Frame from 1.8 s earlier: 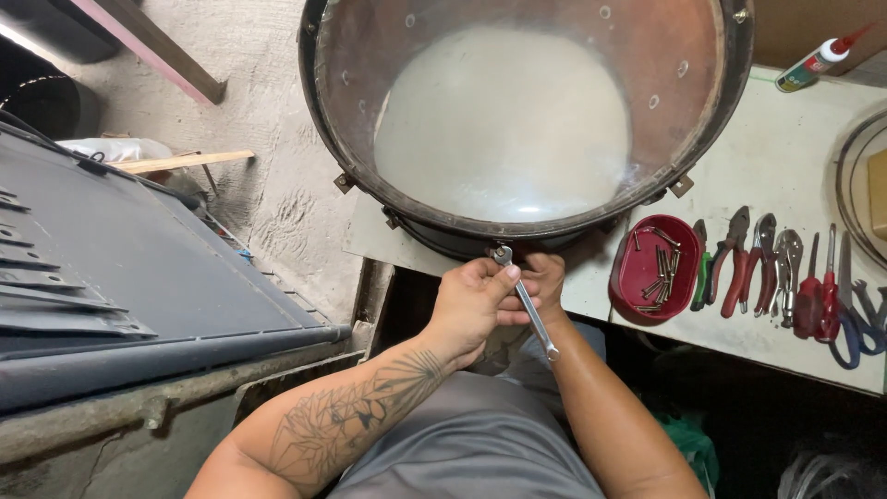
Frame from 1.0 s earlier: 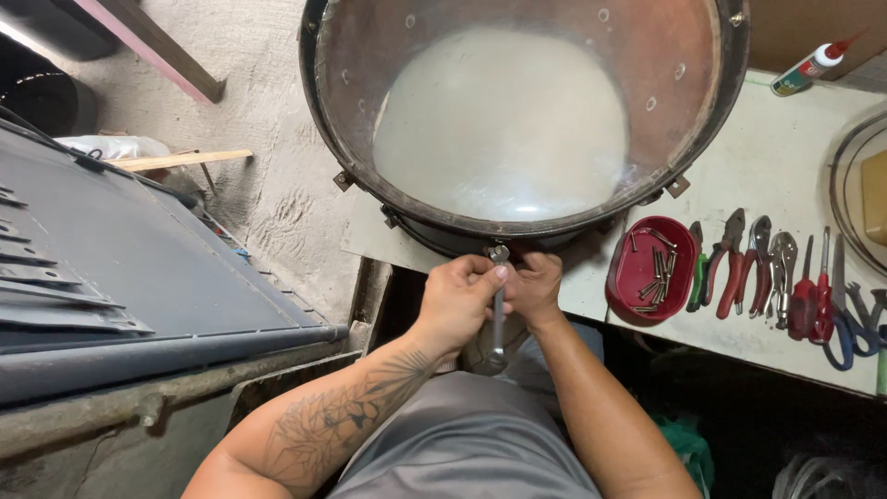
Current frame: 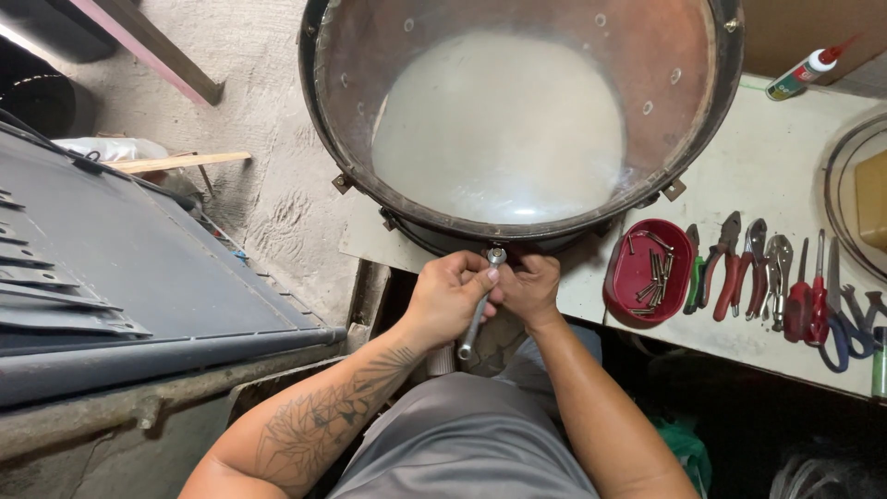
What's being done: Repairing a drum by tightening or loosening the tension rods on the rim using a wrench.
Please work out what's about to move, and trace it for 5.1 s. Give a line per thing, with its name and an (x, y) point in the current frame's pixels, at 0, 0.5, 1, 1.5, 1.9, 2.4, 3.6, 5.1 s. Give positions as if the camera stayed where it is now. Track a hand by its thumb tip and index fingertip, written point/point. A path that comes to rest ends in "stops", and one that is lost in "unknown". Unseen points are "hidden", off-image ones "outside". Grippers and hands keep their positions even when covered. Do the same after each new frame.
silver combination wrench: (480, 305) (460, 280) (519, 308) (489, 309) (442, 260) (517, 301) (442, 256) (454, 277)
left hand: (494, 271)/(492, 271) (479, 287)/(478, 275) (511, 269)/(512, 274) (502, 272)/(498, 273) (468, 265)/(463, 256) (509, 267)/(509, 269) (473, 260)/(464, 256) (483, 278)/(475, 264)

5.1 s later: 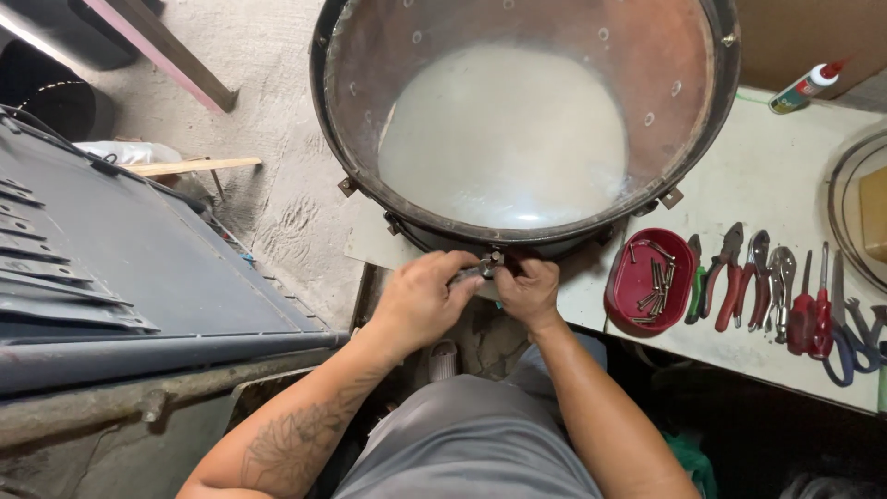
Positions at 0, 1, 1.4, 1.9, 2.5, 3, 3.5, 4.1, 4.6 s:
silver combination wrench: (452, 280) (451, 276) (469, 304) (523, 305) (439, 269) (511, 306) (453, 281) (485, 311) (524, 310)
left hand: (480, 282)/(473, 269) (482, 270)/(476, 270) (486, 277)/(483, 277) (507, 270)/(508, 277) (471, 265)/(461, 265) (507, 272)/(505, 279) (487, 275)/(483, 271) (493, 284)/(493, 282) (512, 272)/(511, 279)
right hand: (501, 264)/(502, 258) (506, 268)/(508, 268) (507, 268)/(508, 268) (507, 275)/(511, 277) (504, 265)/(507, 270) (506, 271)/(510, 272) (502, 265)/(506, 258) (507, 269)/(505, 263) (501, 272)/(504, 269)

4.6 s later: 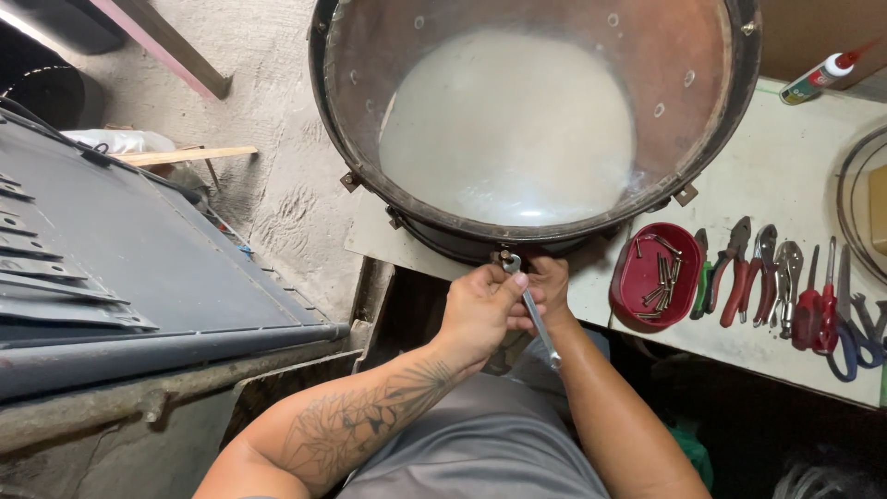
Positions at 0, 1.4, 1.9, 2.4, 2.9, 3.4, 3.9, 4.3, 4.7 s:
silver combination wrench: (534, 310) (503, 310) (535, 300) (441, 263) (517, 308) (508, 309) (479, 301) (533, 301) (462, 283)
left hand: (523, 271)/(520, 277) (512, 275)/(509, 279) (518, 263)/(517, 272) (479, 264)/(470, 259) (517, 272)/(516, 282) (512, 270)/(510, 275) (496, 278)/(491, 276) (516, 263)/(518, 275) (504, 274)/(497, 274)

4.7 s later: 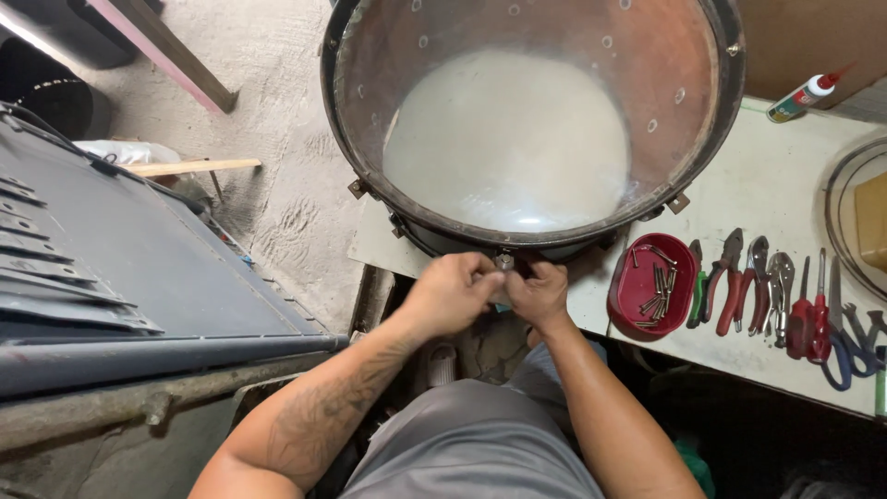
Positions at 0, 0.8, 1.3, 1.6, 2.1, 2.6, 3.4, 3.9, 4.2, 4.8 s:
silver combination wrench: (467, 284) (529, 301) (454, 261) (497, 308) (541, 302) (449, 272) (543, 299) (464, 285) (503, 308) (469, 283)
left hand: (508, 275)/(501, 276) (518, 267)/(519, 278) (485, 262)/(479, 256) (508, 282)/(506, 283) (524, 266)/(525, 278) (481, 270)/(474, 272) (521, 264)/(523, 275) (497, 284)/(487, 283) (510, 278)/(511, 282) (497, 266)/(492, 271)

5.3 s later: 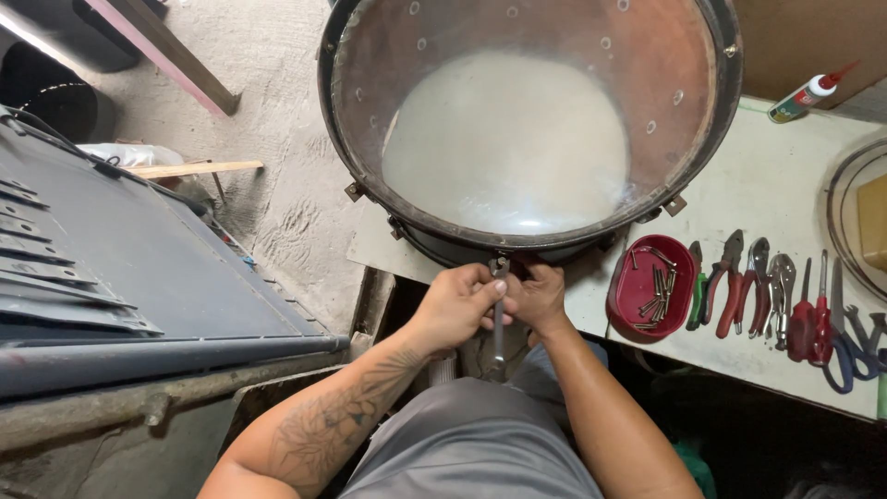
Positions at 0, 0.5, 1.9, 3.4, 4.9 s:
silver combination wrench: (499, 313) (534, 307) (528, 310) (537, 305) (542, 303)
left hand: (506, 286)/(506, 287) (517, 271)/(517, 279) stops

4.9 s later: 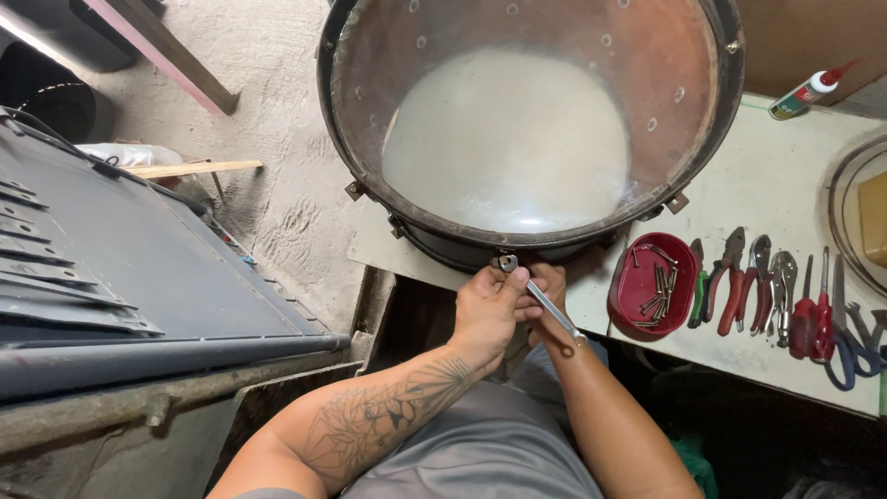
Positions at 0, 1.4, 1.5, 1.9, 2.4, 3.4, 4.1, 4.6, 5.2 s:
silver combination wrench: (545, 301) (537, 302) (542, 300) (474, 285) (492, 308) (455, 282) (540, 305) (449, 275) (537, 305)
left hand: (523, 270)/(523, 277) (519, 268)/(522, 279) (520, 266)/(522, 277) (500, 274)/(494, 272) (503, 283)/(501, 281) (485, 280)/(477, 272) (521, 269)/(521, 277) (481, 275)/(474, 269) (521, 269)/(522, 275)
right hand: (518, 274)/(518, 280) (519, 280)/(521, 274) (518, 281)/(521, 275) (513, 269)/(516, 271) (513, 270)/(516, 267) (510, 269)/(512, 262) (516, 282)/(522, 279) (511, 266)/(513, 268) (506, 276)/(512, 272)

